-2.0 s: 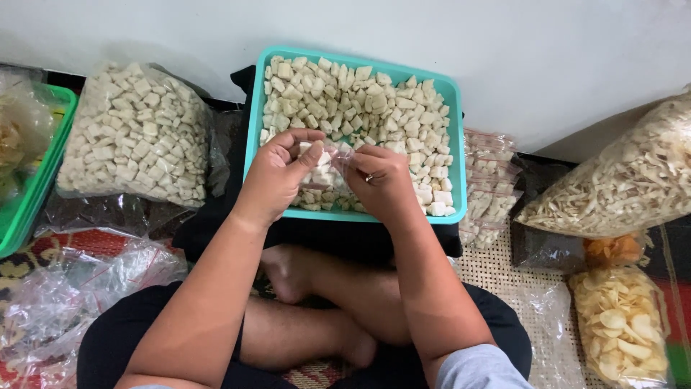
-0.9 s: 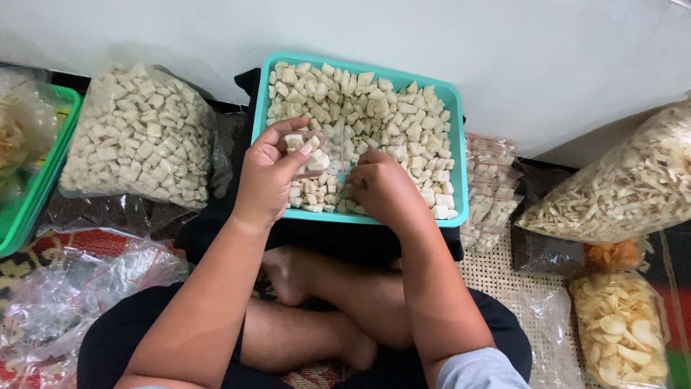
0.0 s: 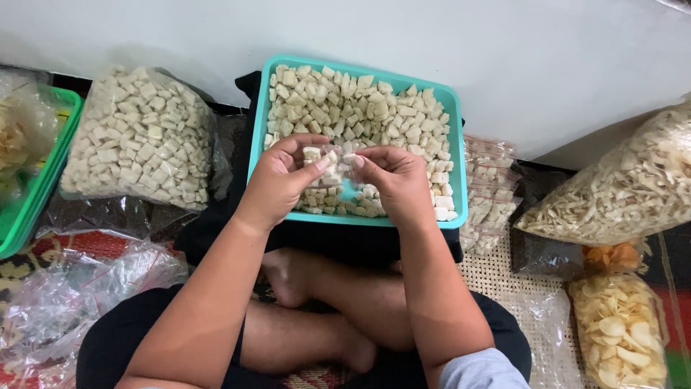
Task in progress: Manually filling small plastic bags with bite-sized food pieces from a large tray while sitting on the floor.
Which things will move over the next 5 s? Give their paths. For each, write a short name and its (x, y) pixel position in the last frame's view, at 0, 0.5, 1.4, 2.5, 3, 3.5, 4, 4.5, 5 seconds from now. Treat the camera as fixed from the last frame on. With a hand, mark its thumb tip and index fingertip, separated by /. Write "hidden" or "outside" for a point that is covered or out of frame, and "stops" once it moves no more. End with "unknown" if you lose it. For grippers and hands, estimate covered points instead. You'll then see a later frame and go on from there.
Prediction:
small clear zip bag of food pieces: (328, 165) (325, 168) (329, 163) (329, 166) (330, 169) (329, 167) (322, 153) stops
left hand: (332, 160)/(329, 141) (330, 157)/(325, 153) (324, 174)/(317, 131) (330, 165)/(324, 140) (332, 171)/(328, 139) (322, 154)/(319, 133) (306, 140)/(304, 122) stops
right hand: (354, 161)/(358, 153) (343, 173)/(348, 165) (348, 161)/(352, 159) (345, 167)/(353, 175) (338, 168)/(349, 168) (353, 171)/(349, 179) (369, 174)/(361, 159) (359, 183)/(355, 169) (360, 179)/(354, 168)

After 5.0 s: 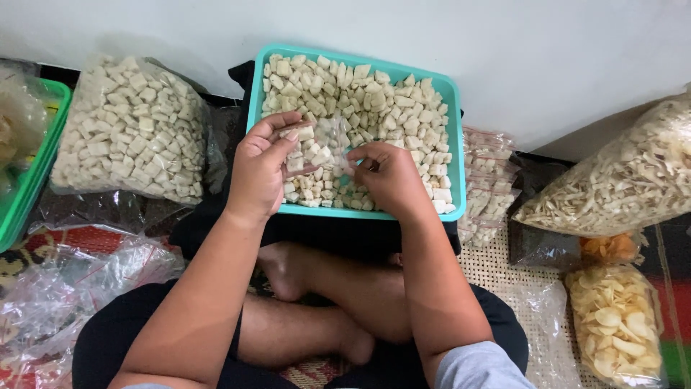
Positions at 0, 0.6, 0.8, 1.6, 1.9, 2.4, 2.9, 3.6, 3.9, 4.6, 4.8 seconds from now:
small clear zip bag of food pieces: (315, 146) (321, 153) (320, 158) (327, 156) (336, 154) (359, 142) (341, 130) (324, 143) (319, 147) stops
left hand: (295, 133)/(296, 115) (305, 137)/(308, 123) (313, 144)/(314, 128) (328, 154)/(321, 131) (330, 158)/(333, 137) (345, 150)/(347, 128) (327, 136)/(325, 114) (312, 140)/(310, 119) (310, 142)/(302, 109) (306, 144)/(302, 123) (304, 145)/(301, 123)
right hand: (354, 171)/(347, 159) (353, 159)/(363, 138) (348, 168)/(355, 149) (356, 162)/(352, 161) (373, 157)/(365, 151) (402, 160)/(410, 131) (410, 150)/(410, 129) (379, 163)/(371, 150) (349, 180)/(345, 172) (362, 148)/(361, 146) (361, 148)/(359, 144)

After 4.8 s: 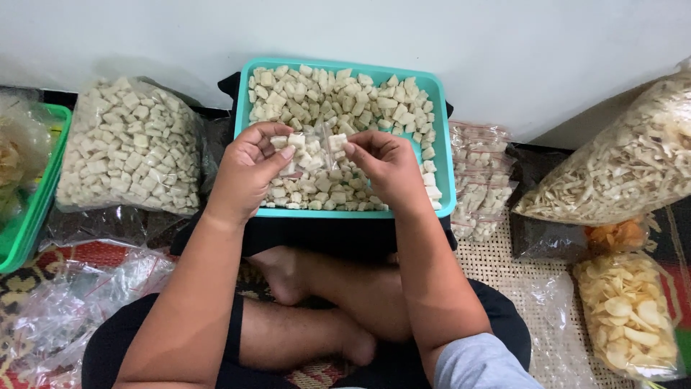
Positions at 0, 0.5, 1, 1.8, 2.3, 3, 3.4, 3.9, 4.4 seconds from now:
small clear zip bag of food pieces: (304, 151) (310, 163) (308, 169) (297, 154) (299, 154) (305, 160) (301, 162) (306, 166) (301, 164)
pale bite-sized food piece: (338, 142) (326, 155) hidden hidden hidden hidden hidden hidden hidden
left hand: (293, 150)/(289, 130) (307, 164)/(305, 139) (311, 172)/(310, 154) (303, 147)/(295, 136) (304, 149)/(294, 136) (306, 164)/(301, 143) (315, 177)/(309, 145) (324, 183)/(318, 152) (319, 175)/(309, 148)
right hand: (347, 150)/(346, 147) (337, 159)/(335, 152) (335, 171)/(334, 163) (343, 159)/(331, 158) (335, 170)/(332, 163) (333, 165)/(335, 154) (331, 171)/(329, 160) (336, 168)/(335, 163) (322, 188)/(322, 168)

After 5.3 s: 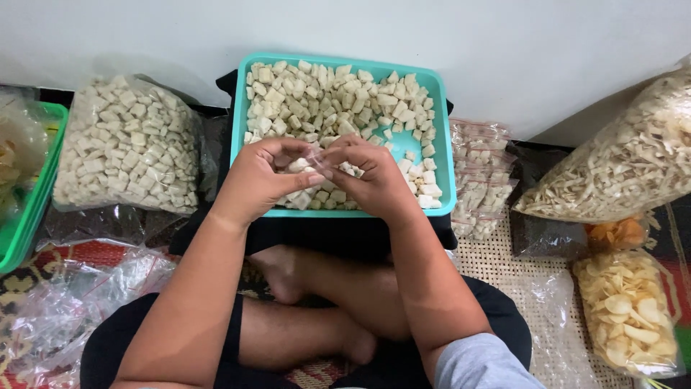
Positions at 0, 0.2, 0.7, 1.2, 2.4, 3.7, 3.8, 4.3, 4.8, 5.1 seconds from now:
small clear zip bag of food pieces: (303, 163) (305, 160) (353, 192) (510, 221) (489, 201) hidden hidden hidden hidden hidden
left hand: (319, 181)/(309, 152) (322, 179)/(310, 145) (345, 172)/(339, 168) (495, 214)/(488, 206) (473, 195)/(464, 194) (427, 226)/(429, 219) (417, 225)/(418, 217) (262, 256)/(262, 249) (92, 329)/(81, 313) (85, 317)/(71, 306)
right hand: (322, 171)/(321, 169) (323, 173)/(325, 168) (360, 185)/(364, 172) (538, 195)/(536, 196) (503, 201)/(500, 202) (498, 211)/(497, 207) (487, 201)/(489, 196) (360, 236)/(358, 228) (134, 307)/(123, 296) (121, 293)/(110, 280)

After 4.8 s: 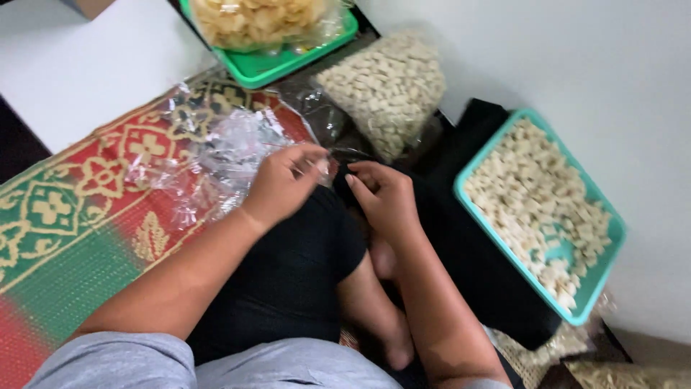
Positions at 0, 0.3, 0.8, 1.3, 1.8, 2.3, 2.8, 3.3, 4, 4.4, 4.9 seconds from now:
small clear zip bag: hidden hidden (285, 155) (293, 148) (353, 168) (514, 243) (573, 240) (573, 233) (550, 231) (544, 240) (544, 255)
left hand: (320, 168)/(323, 154) (272, 158)/(272, 145) (279, 155)/(271, 149) (289, 146)/(285, 140) (356, 161)/(357, 160) (542, 245)/(532, 231) (570, 243)/(542, 224) (565, 231)/(532, 217) (553, 237)/(538, 228) (549, 244)/(535, 233) (549, 262)/(536, 248)
right hand: (351, 179)/(351, 167) (305, 164)/(305, 151) (292, 156)/(290, 150) (303, 142)/(303, 137) (375, 157)/(370, 158) (552, 234)/(544, 234) (589, 233)/(612, 227) (586, 237)/(607, 231) (563, 243)/(575, 235) (554, 250)/(572, 245) (555, 260)/(568, 262)

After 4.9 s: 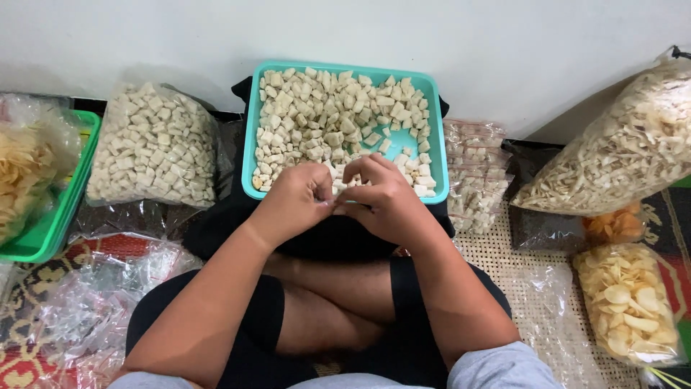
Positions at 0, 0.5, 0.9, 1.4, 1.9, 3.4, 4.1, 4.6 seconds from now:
small clear zip bag: (331, 204) (326, 216) (325, 198) (324, 196) (326, 205) (308, 167) (315, 170) (305, 176)
left hand: (344, 202)/(327, 200) (341, 201)/(353, 190) (347, 219)/(337, 182) (347, 207)/(332, 183) (346, 221)/(332, 195) (331, 184)/(316, 151) (331, 187)/(321, 155) (319, 164)/(317, 154)
right hand: (336, 204)/(342, 200) (344, 192)/(346, 202) (348, 225)/(337, 208) (350, 227)/(327, 203) (347, 225)/(334, 207) (347, 144)/(347, 137) (335, 171)/(330, 160) (326, 163)/(309, 171)

